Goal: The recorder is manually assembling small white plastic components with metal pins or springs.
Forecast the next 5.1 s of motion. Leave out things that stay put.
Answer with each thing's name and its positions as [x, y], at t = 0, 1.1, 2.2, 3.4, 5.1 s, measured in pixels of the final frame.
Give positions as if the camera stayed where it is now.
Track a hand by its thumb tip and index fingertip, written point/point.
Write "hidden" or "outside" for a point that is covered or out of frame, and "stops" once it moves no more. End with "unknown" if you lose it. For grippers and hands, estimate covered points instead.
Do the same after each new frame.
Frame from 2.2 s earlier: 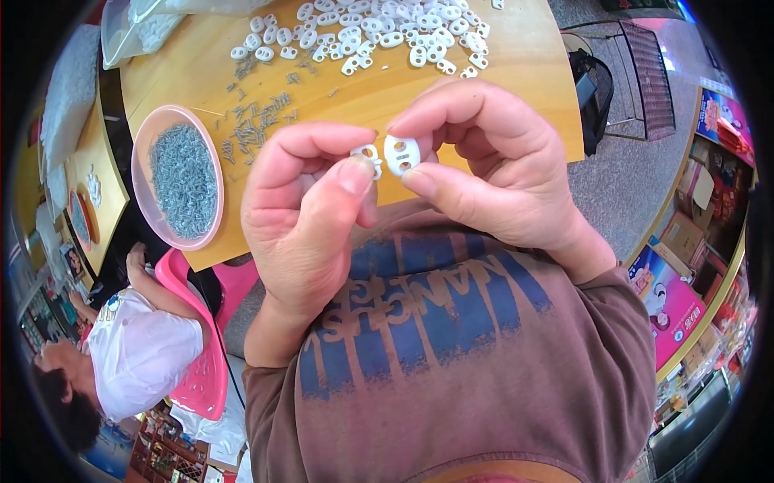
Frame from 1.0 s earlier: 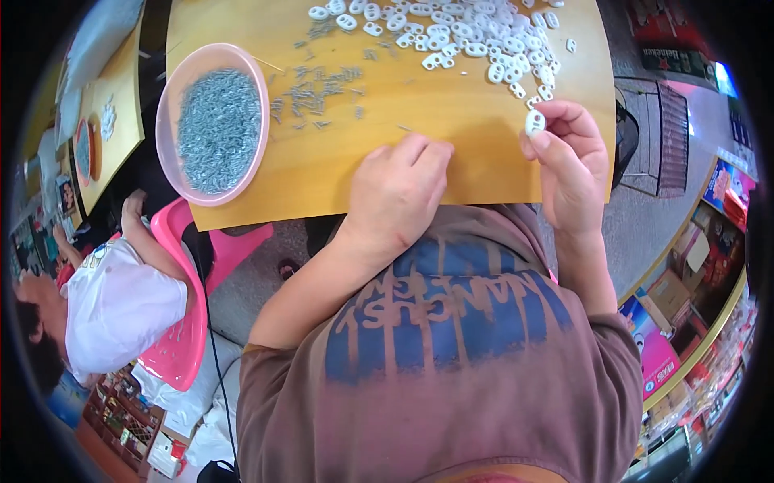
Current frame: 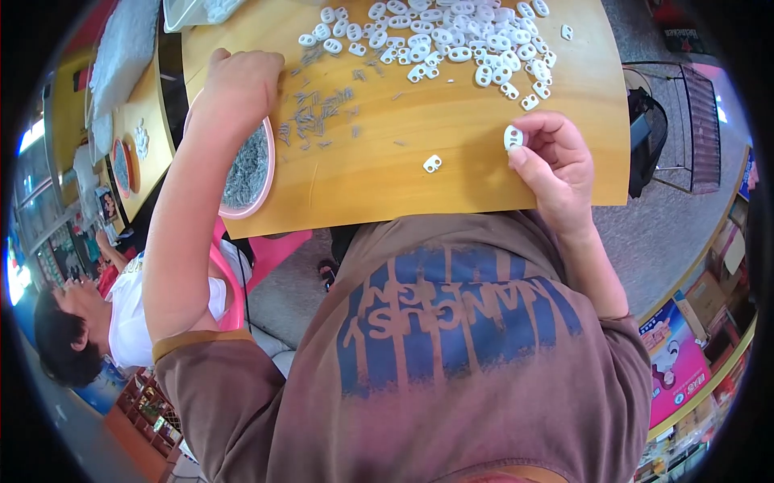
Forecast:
white oval cord-lock housing: [513, 139] [537, 152] [504, 171] [504, 170] [467, 184]
left hand: [267, 83]/[268, 77] [301, 74]/[309, 63] [451, 183]/[469, 175] [451, 195]/[451, 181] unknown
right hand: [516, 152]/[517, 122] [557, 161]/[523, 108] [517, 188]/[493, 138] [514, 192]/[505, 134] [473, 202]/[461, 153]

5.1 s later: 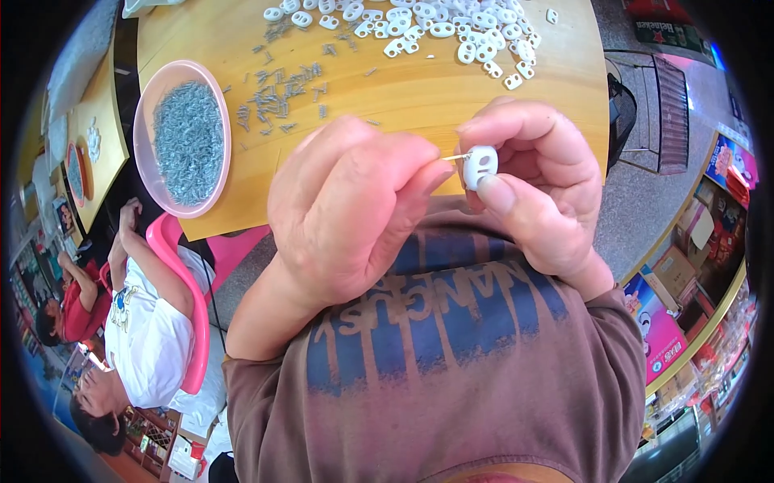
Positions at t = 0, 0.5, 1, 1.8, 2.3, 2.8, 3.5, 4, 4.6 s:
white oval cord-lock housing: [480, 165] [506, 179] [465, 152] [474, 165] [464, 168] [455, 171] [486, 176] [488, 169] [490, 159]
wooden toothpick: hidden [469, 182] [431, 154] hidden hidden [438, 174] [440, 190] [430, 214] [392, 211]
small metal coil spring: hidden hidden hidden hidden hidden hidden [467, 181] [454, 182] [440, 182]
right hand: [488, 185]/[473, 130] [502, 203]/[488, 172] [468, 162]/[444, 138] [464, 187]/[469, 135] [457, 188]/[461, 164] [458, 187]/[465, 163] [494, 190]/[489, 153] [467, 199]/[472, 181] [517, 155]/[495, 132]

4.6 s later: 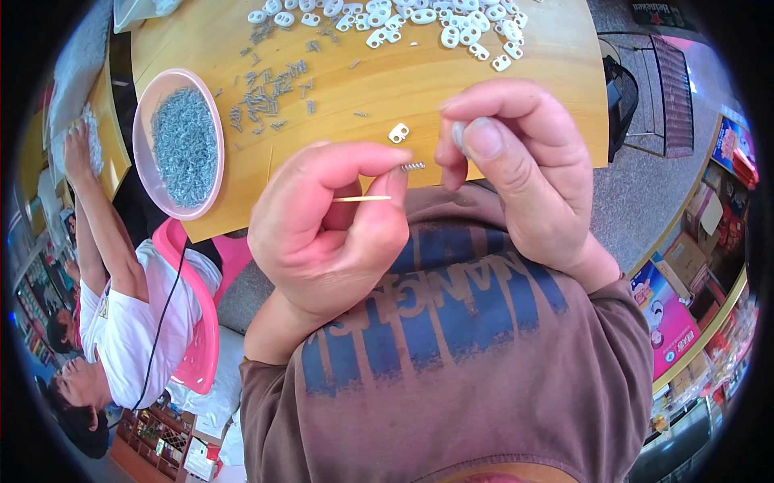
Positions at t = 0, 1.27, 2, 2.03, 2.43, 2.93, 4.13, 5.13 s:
white oval cord-lock housing: [460, 136] hidden hidden hidden hidden hidden [485, 152] [469, 144]
white two-hole cord-lock plunger: [398, 133] [398, 133] [405, 134] [408, 133] [412, 120] [437, 149] [423, 137] [380, 122]
wooden toothpick: [362, 199] [353, 103] stops
small metal coil spring: [412, 167] hidden [457, 124] [458, 124] [457, 145] [440, 151] [421, 150] [401, 135]
left hand: [387, 173]/[390, 155] [347, 129]/[340, 107] [403, 143]/[391, 136] [403, 143]/[392, 135] [396, 139]/[394, 114] [409, 173]/[405, 132] [396, 160]/[389, 131] [379, 146]/[380, 122]
right hand: [488, 129]/[463, 108] [470, 119]/[472, 123] [468, 122]/[470, 126] [469, 121]/[471, 125] [475, 132]/[467, 141] [459, 136]/[453, 144] [438, 160]/[427, 146] [417, 143]/[410, 139]

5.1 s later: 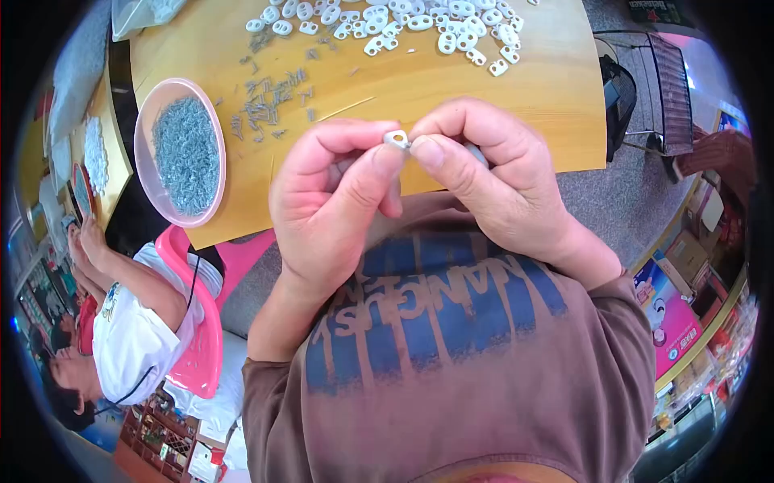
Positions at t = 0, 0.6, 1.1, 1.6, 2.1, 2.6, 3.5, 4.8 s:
white oval cord-lock housing: [475, 153] [470, 130] [433, 123] [428, 148] [436, 156] [429, 158] [421, 159] [432, 148]
white two-hole cord-lock plunger: [397, 141] [382, 155] [363, 166] [375, 173] [390, 170] [383, 171] [389, 161] [414, 169]
small metal coil spring: [409, 145] [403, 153] [395, 165] [405, 169] [414, 166] [406, 167] hidden hidden
left hand: [388, 156]/[388, 131] [368, 164]/[372, 140] [351, 174]/[350, 141] [361, 174]/[358, 142] [378, 167]/[371, 142] [375, 177]/[363, 148] [376, 174]/[371, 144] [392, 193]/[387, 147]
right hand: [425, 153]/[417, 148] [489, 123]/[449, 103] [465, 121]/[426, 86] [456, 155]/[419, 110] [463, 161]/[430, 118] [451, 175]/[427, 121] [445, 187]/[419, 121] [465, 174]/[419, 119]

